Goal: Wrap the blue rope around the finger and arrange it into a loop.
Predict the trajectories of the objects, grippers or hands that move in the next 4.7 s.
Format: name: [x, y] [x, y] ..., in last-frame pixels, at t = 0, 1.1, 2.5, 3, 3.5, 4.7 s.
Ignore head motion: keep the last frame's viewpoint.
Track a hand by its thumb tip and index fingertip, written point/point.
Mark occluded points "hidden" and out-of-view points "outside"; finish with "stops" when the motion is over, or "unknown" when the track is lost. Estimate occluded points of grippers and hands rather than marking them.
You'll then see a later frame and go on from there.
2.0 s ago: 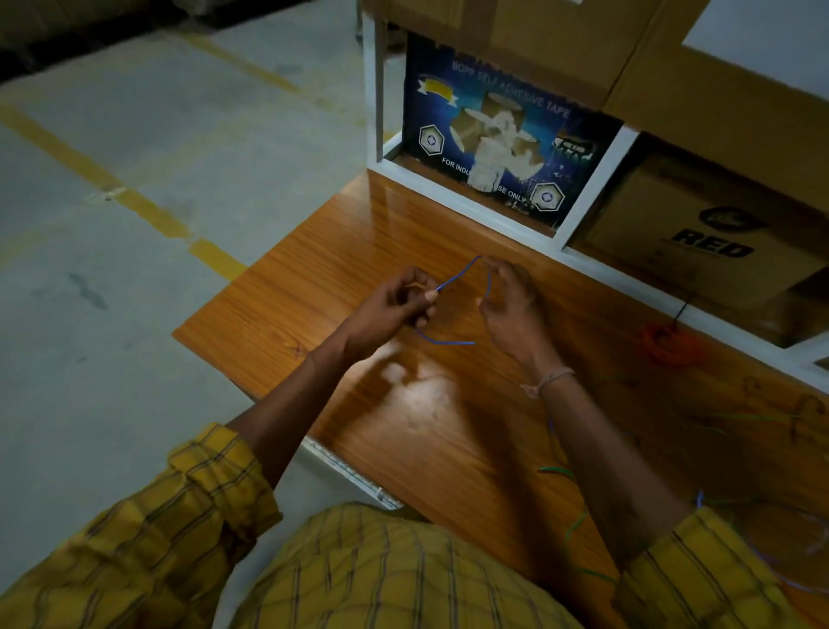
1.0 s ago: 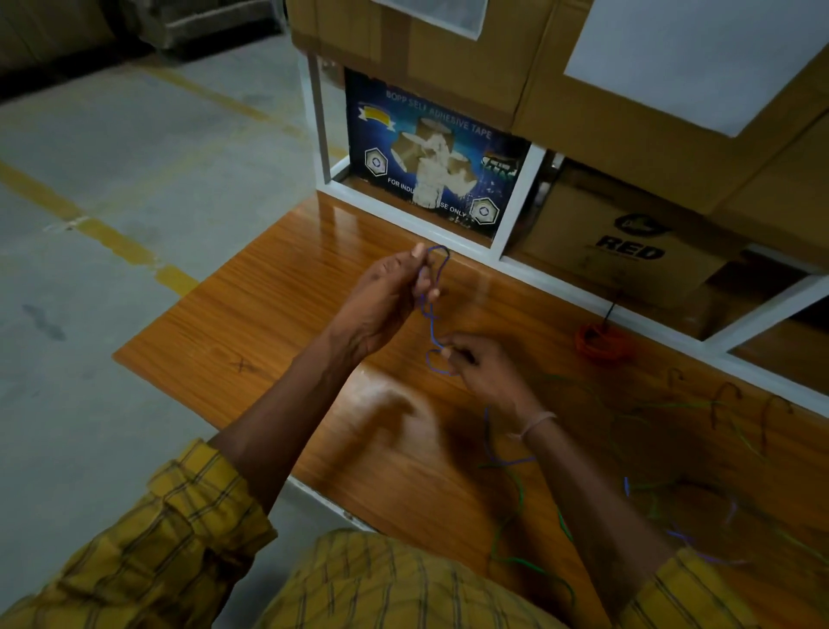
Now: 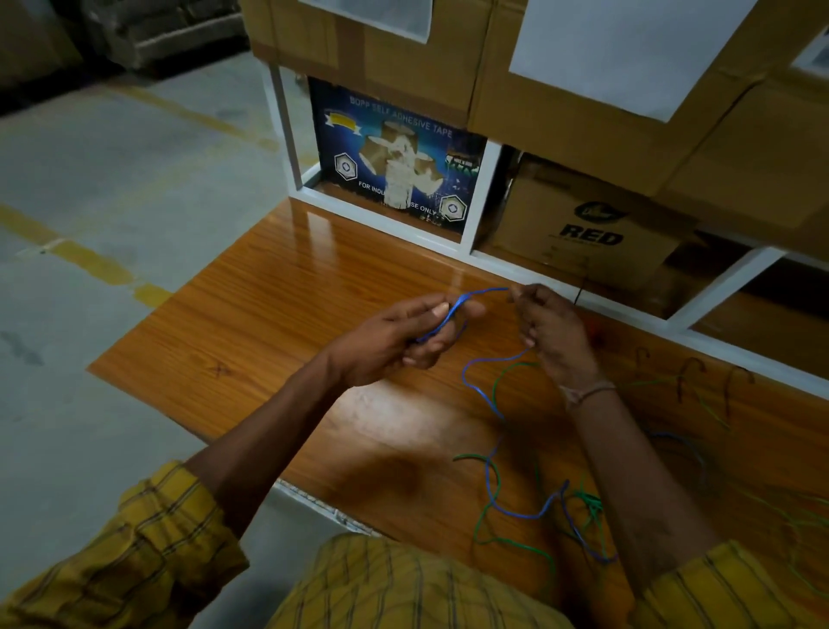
blue rope: [479, 361] [499, 324] [496, 344] [480, 297] [527, 354] [522, 332]
left hand: [445, 306]/[477, 305] [461, 326]/[479, 334] [490, 338]/[513, 349] [493, 289]/[495, 274] [515, 333]/[542, 358] [516, 285]/[571, 331]
right hand: [510, 295]/[507, 301] [537, 305]/[527, 324] [533, 316]/[535, 330] [475, 417]/[479, 424] [561, 313]/[563, 323] [551, 300]/[550, 305]

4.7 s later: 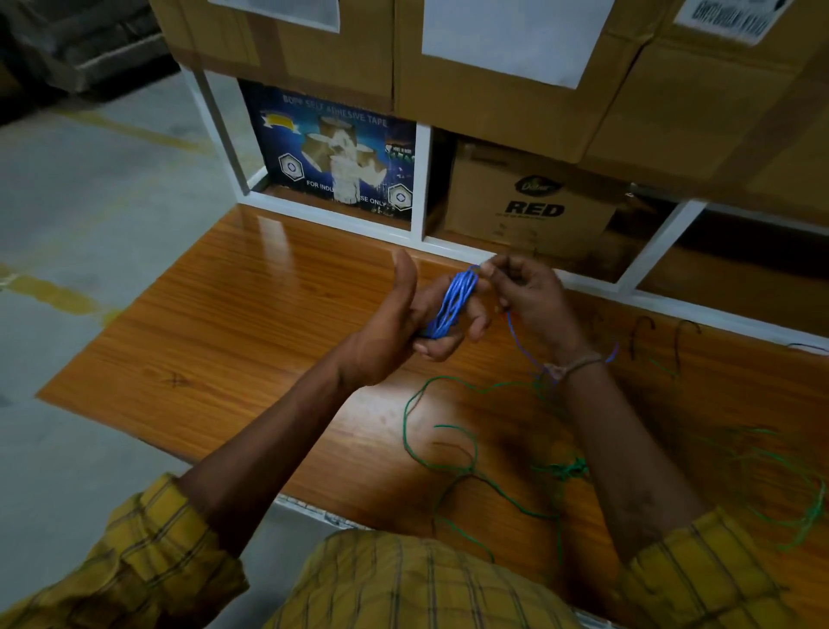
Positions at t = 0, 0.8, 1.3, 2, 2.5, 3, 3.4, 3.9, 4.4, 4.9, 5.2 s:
blue rope: [452, 303] [424, 289] [425, 303] [408, 255] [389, 258] [419, 279] [399, 277] [403, 309] [416, 288] [396, 271] [400, 264]
green rope: [518, 467] [518, 467] [518, 467] [518, 467] [518, 467] [513, 438] [515, 456] [515, 471] stops
left hand: [420, 252]/[496, 296] [401, 252]/[445, 299] [414, 269]/[430, 317] [356, 200]/[453, 226] [410, 269]/[412, 277] [416, 288]/[427, 295] [388, 276]/[391, 297] [396, 291]/[399, 311] [401, 259]/[413, 271] [388, 240]/[398, 244] [389, 230]/[405, 232]
right hand: [483, 271]/[482, 276] [483, 258]/[480, 267] [470, 246]/[495, 252] [414, 330]/[418, 341] [429, 342]/[429, 340] [475, 269]/[437, 292] [464, 326]/[452, 348] [457, 294]/[447, 288] [428, 313]/[422, 336] [438, 305]/[431, 290] [433, 296]/[423, 284]

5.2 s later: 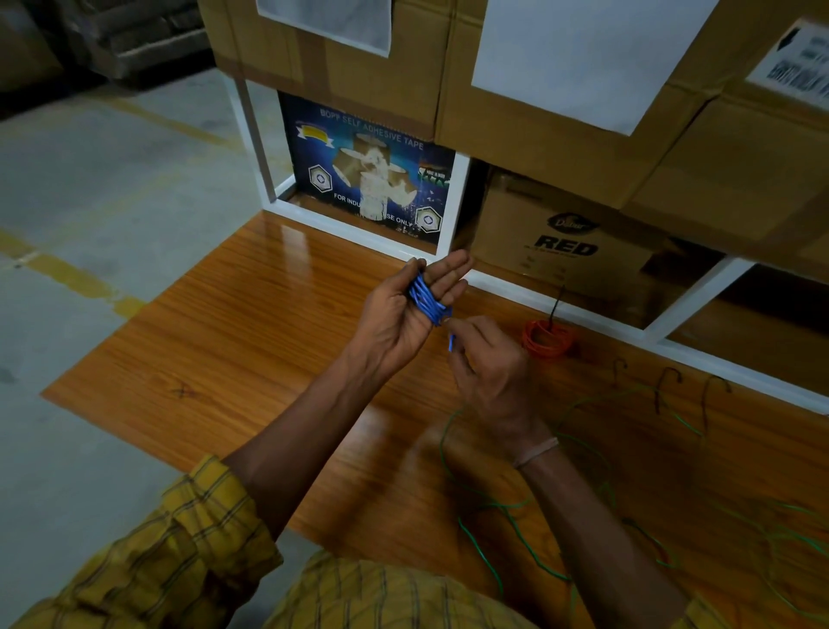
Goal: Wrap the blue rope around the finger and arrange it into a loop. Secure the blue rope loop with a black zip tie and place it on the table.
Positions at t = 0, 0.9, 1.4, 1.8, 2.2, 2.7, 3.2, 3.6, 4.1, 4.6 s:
blue rope: [429, 301] [430, 282] [444, 315] [478, 349] [545, 388] [540, 388] [544, 371] [538, 363] [522, 358] [521, 350]
black zip tie: [617, 371] [617, 371] [617, 371] [617, 371] [617, 371] [614, 367] [610, 363] [596, 322] [549, 342] [534, 327]
left hand: [420, 263]/[438, 269] [425, 241]/[456, 237] [423, 280]/[441, 296] [462, 300]/[465, 327] [529, 345]/[526, 363] [520, 357]/[516, 364] [526, 343]/[523, 350] [519, 334]/[517, 341] [512, 323]/[507, 333] [513, 321]/[517, 326]
right hand: [460, 338]/[451, 324] [451, 298]/[460, 299] [482, 303]/[482, 299] [502, 341]/[513, 345] [567, 386]/[578, 382] [621, 361]/[619, 370] [618, 372]/[619, 379] [612, 343]/[610, 338] [559, 354]/[554, 348] [549, 332]/[542, 343]

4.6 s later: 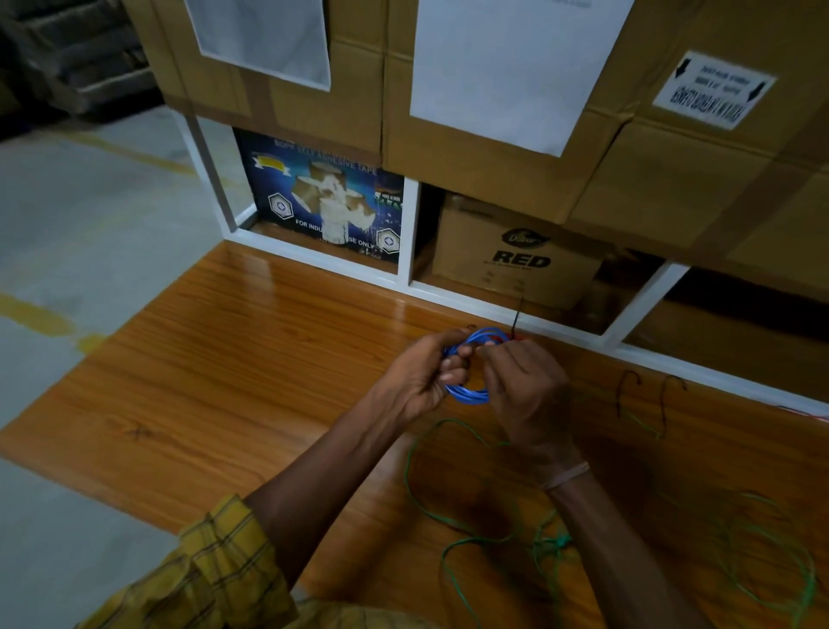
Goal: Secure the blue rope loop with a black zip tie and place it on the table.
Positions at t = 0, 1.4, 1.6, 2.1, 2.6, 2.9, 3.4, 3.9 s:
black zip tie: [482, 342] [488, 311] stops
left hand: [465, 338]/[468, 342] [478, 317]/[472, 319] stops
right hand: [496, 347]/[491, 358] [500, 313]/[504, 304] [498, 312]/[499, 301] [504, 317]/[513, 308] [498, 321]/[499, 307] [497, 321]/[499, 308] [498, 325]/[501, 312] [499, 327]/[501, 315]

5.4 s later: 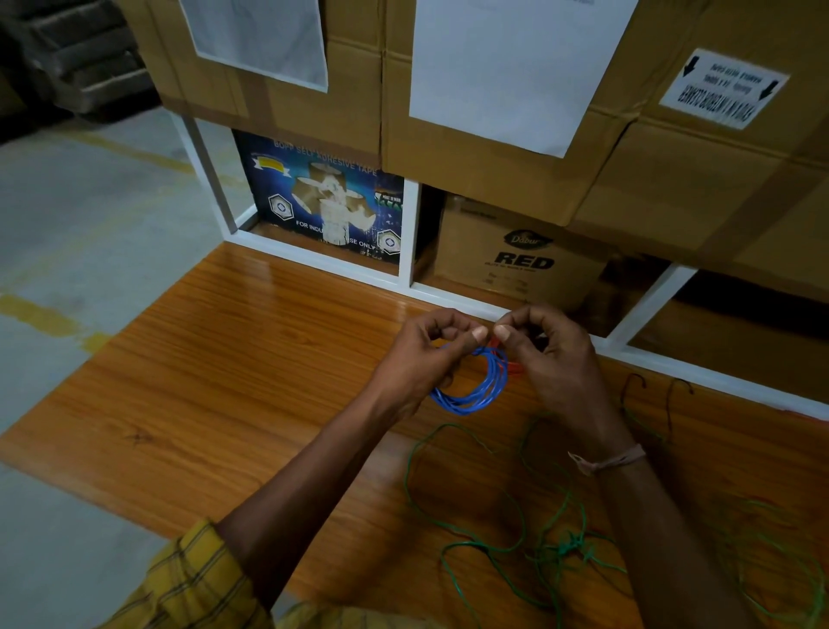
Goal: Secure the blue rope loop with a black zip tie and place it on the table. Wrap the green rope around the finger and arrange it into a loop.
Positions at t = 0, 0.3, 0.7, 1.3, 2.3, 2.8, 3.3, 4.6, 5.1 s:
blue rope: [469, 380] [466, 380] [461, 379] [459, 380] [460, 329] [466, 343] stops
green rope: [531, 539] [531, 539] [531, 539] [531, 539] [531, 539] [521, 550] [540, 572] [593, 593] [585, 588]
black zip tie: [491, 338] [494, 340] [493, 343] [492, 350] [477, 340] [466, 324] stops
left hand: [479, 332]/[481, 338] [481, 339]/[475, 341] [476, 343]/[469, 342] [472, 358]/[466, 359] [433, 337]/[419, 305] [474, 466]/[473, 455] [497, 495]/[487, 507] [516, 415]/[524, 428] [511, 346]/[530, 354]
right hand: [500, 329]/[499, 331] [501, 328]/[497, 333] [504, 323]/[499, 329] [505, 338]/[496, 343] [480, 350]/[476, 348] [532, 423]/[529, 409] [541, 483]/[543, 472] [591, 432]/[576, 445] [511, 412]/[498, 427]

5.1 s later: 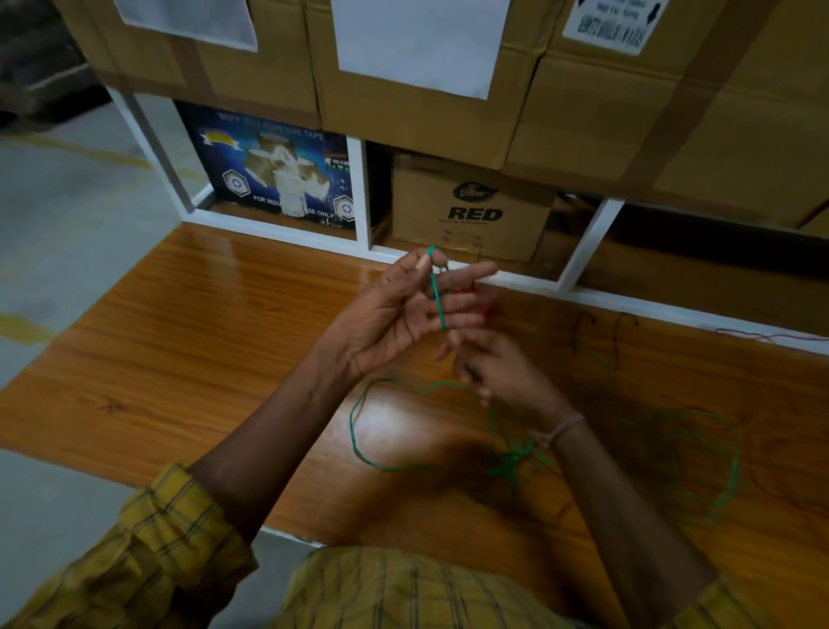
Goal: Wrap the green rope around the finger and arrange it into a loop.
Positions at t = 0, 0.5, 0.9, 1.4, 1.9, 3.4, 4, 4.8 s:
green rope: [473, 421] [467, 416] [458, 403] [439, 353] [427, 320] [401, 296] [435, 323] [447, 335]
left hand: [438, 267]/[454, 271] [435, 312]/[444, 327] [413, 286]/[439, 292] [415, 297]/[424, 306] [416, 297]/[439, 311] [400, 275]/[419, 272] [430, 304]/[463, 314] [441, 324]/[436, 330]
right hand: [454, 338]/[445, 354] [484, 285]/[476, 304] [457, 296]/[455, 309] [418, 357]/[432, 371] [456, 288]/[450, 295] [401, 385]/[392, 389] [471, 282]/[468, 296] [459, 380]/[464, 372]

